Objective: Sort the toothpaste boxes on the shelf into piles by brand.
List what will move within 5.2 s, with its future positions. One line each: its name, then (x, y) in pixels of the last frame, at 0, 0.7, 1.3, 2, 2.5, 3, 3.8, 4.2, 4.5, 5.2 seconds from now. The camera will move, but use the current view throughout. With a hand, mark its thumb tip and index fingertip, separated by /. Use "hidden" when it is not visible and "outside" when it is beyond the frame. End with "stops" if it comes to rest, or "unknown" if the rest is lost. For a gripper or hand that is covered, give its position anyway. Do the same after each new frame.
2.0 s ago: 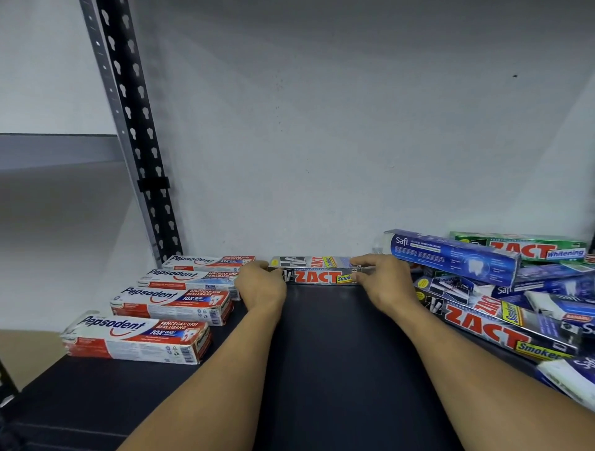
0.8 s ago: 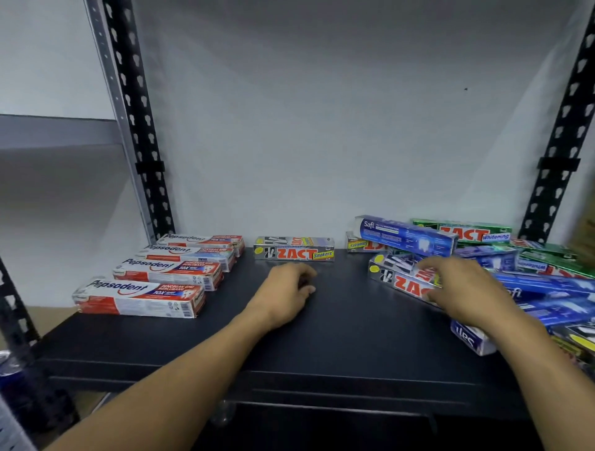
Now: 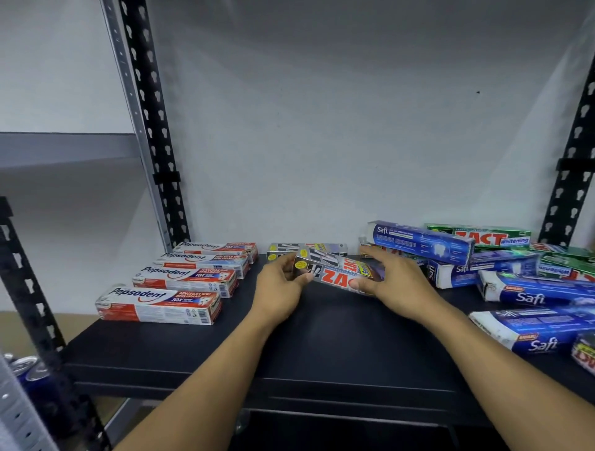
black and silver Zact Smokers toothpaste box: (337, 272) (304, 270) stops
black and silver Zact Smokers toothpaste box: (382, 251) (382, 251) (382, 251) (382, 251) (382, 251) (382, 251) (382, 251) (382, 251) (382, 251) (403, 266)
blue Safi toothpaste box: (420, 243) (420, 243) (420, 243) (420, 243) (420, 243) (420, 243) (420, 243) (417, 240) (468, 227) (506, 230)
left hand: (311, 275)/(303, 254) (271, 275)/(268, 266) (271, 271)/(264, 262) (270, 270)/(263, 260) (270, 272)/(265, 263) (314, 289)/(301, 256) (397, 264)/(406, 225) (375, 263)/(381, 233) (386, 264)/(394, 234) (405, 270)/(403, 253)
right hand: (352, 283)/(360, 248) (337, 273)/(341, 263) (336, 273)/(338, 262) (337, 272)/(339, 264) (336, 272)/(338, 262) (398, 291)/(393, 268) (488, 300)/(493, 254) (445, 258)/(444, 228) (495, 243)/(499, 217) (516, 255)/(538, 235)

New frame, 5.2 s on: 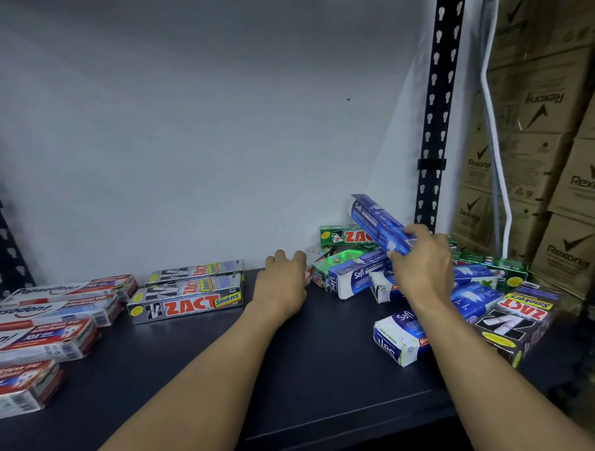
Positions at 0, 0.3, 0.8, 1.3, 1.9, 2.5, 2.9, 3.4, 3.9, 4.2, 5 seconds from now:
black and silver Zact Smokers toothpaste box: (307, 272) (301, 270) (271, 287) (258, 327) (199, 347) (195, 359) (167, 386) (179, 370) (189, 340) (189, 331) (179, 327)
blue Safi toothpaste box: (383, 228) (367, 225) (357, 255) stops
left hand: (302, 280)/(299, 261) (287, 281)/(284, 265) (248, 309)/(253, 297) (209, 301)/(197, 277) (143, 352)/(124, 328) (147, 350)/(133, 352) (190, 448)/(148, 373) (75, 434)/(92, 392) (115, 359)/(105, 344) (118, 346)/(109, 333) (114, 333)/(109, 332)
right hand: (392, 250)/(407, 229) (365, 258)/(366, 237) (271, 280)/(288, 256) (249, 306)/(241, 288) (227, 388)/(208, 334) (207, 427)/(212, 372) (222, 374)/(192, 359) (216, 356)/(185, 331) (233, 344)/(231, 314) (236, 331)/(235, 305) (231, 327)/(227, 304)

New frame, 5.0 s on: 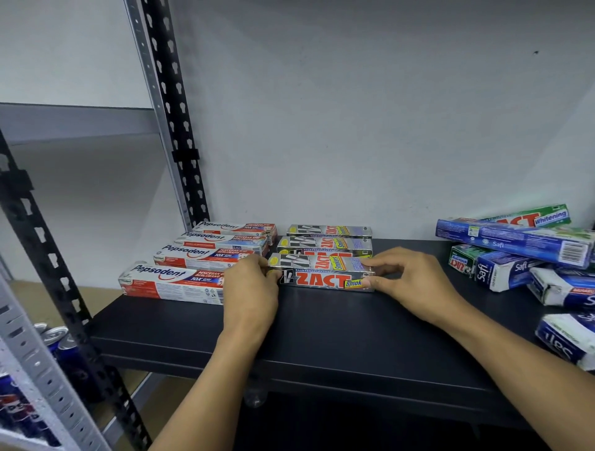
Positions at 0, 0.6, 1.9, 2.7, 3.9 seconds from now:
left hand: (275, 265)/(271, 263) (276, 243)/(277, 233) (293, 274)/(304, 257) (349, 302)/(355, 274) (359, 296)/(374, 287)
right hand: (366, 284)/(364, 262) (389, 237)/(386, 227) (364, 274)/(363, 262) (439, 292)/(431, 258) outside

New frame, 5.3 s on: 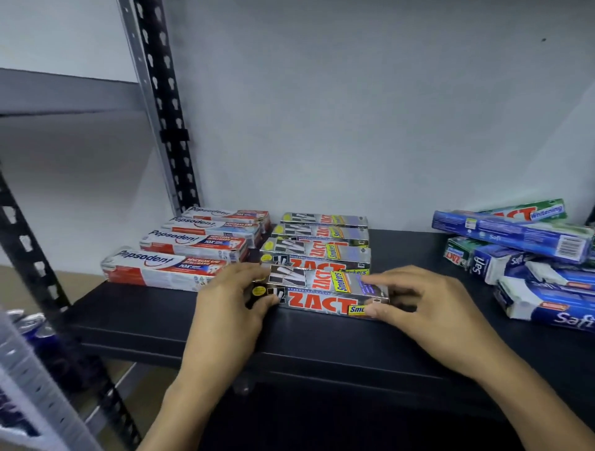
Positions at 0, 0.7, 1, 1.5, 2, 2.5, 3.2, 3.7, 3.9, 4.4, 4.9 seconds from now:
blue Safi toothpaste box: (553, 305) (553, 305) (553, 305) (553, 305) (553, 305) (553, 305) (581, 311) (592, 324) outside outside (541, 279)
blue Safi toothpaste box: (562, 277) (562, 277) (562, 277) (562, 277) (562, 277) (562, 277) (562, 277) (568, 280) (563, 280) (552, 259) (411, 218)
left hand: (277, 299)/(273, 265) (274, 277)/(271, 248) (271, 248)/(286, 237) (272, 245)/(277, 229) (271, 290)/(268, 265) (287, 293)/(280, 262) (552, 294)/(546, 263) outside outside outside (423, 237)/(445, 207)
right hand: (369, 311)/(364, 279) (385, 254)/(378, 245) (362, 255)/(355, 248) (372, 245)/(367, 243) (375, 307)/(368, 279) (407, 300)/(402, 271) outside outside outside outside outside

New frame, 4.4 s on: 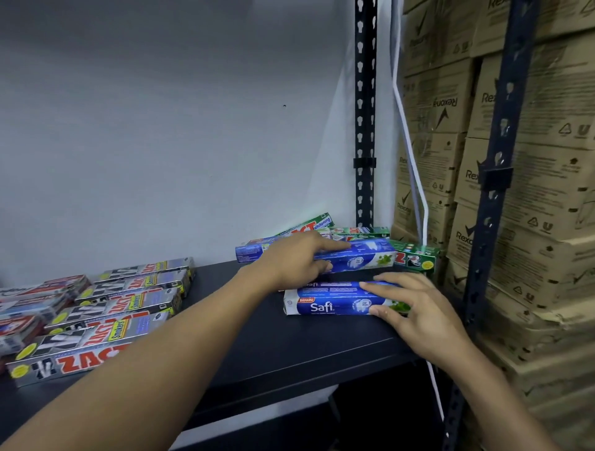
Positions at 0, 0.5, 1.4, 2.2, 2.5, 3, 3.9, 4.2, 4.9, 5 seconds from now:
blue Safi toothpaste box: (265, 248) (265, 248) (265, 248) (265, 248) (265, 248) (290, 238) (199, 244) (159, 248) (125, 249) (113, 248)
blue Safi toothpaste box: (344, 299) (290, 279) (49, 317) (39, 323) stops
blue Safi toothpaste box: (342, 256) (220, 251) (18, 293) (3, 306) stops
blue Safi toothpaste box: (297, 270) (297, 270) (297, 270) (297, 270) (297, 270) (297, 270) (286, 283) (280, 284) (272, 286) (271, 286)
left hand: (329, 262)/(348, 239) (185, 272)/(200, 243) outside/(7, 281) outside/(7, 257) (127, 261)/(135, 241) (266, 260)/(268, 222) (184, 248)/(200, 227) (141, 254)/(160, 232) (116, 252)/(131, 236) (103, 249)/(118, 234)
right hand: (371, 308)/(362, 285) (311, 293)/(303, 272) (75, 298)/(59, 283) (146, 273)/(135, 250) (277, 242)/(269, 226) (316, 253)/(306, 234) (293, 282)/(281, 267) (286, 286)/(273, 270) (276, 288)/(265, 267) (274, 287)/(264, 267)

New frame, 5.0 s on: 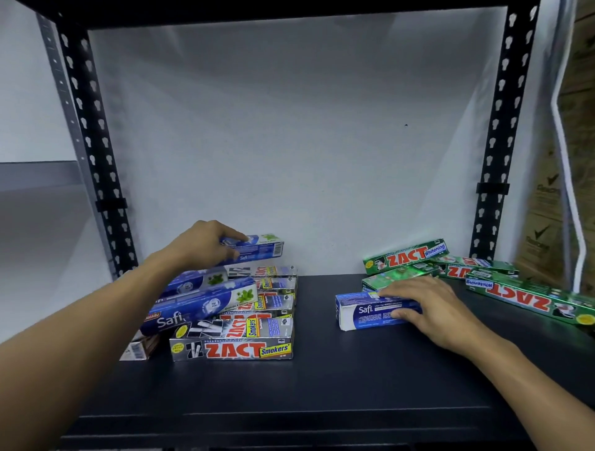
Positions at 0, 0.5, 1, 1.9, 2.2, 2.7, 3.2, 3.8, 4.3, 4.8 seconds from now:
blue Safi toothpaste box: (242, 249) (203, 261) (190, 265) (183, 263) (187, 261) (192, 261) (195, 266) stops
blue Safi toothpaste box: (381, 310) (358, 312) (290, 269) (244, 267) (239, 271) (246, 274) (236, 274) stops
green Zact Whitening toothpaste box: (405, 256) (405, 256) (405, 256) (405, 256) (405, 256) (405, 256) (405, 256) (408, 263) (408, 269) (447, 245)
green Zact Whitening toothpaste box: (400, 276) (400, 276) (400, 276) (400, 276) (400, 276) (400, 276) (392, 286) (406, 289) (397, 290) (394, 281)
left hand: (237, 250)/(247, 237) (200, 263)/(210, 248) (184, 261)/(189, 246) (168, 259)/(175, 254) (172, 259)/(178, 256) (174, 265)/(180, 257) (307, 286)/(312, 273) (388, 305)/(381, 279) (372, 300)/(365, 273) (372, 278)/(370, 273)
right hand: (391, 312)/(379, 289) (368, 317)/(353, 293) (295, 267)/(285, 250) (247, 265)/(238, 251) (244, 269)/(234, 255) (263, 266)/(250, 255) (395, 287)/(384, 270) (437, 267)/(421, 251) (434, 281)/(420, 263) (469, 252)/(470, 240)

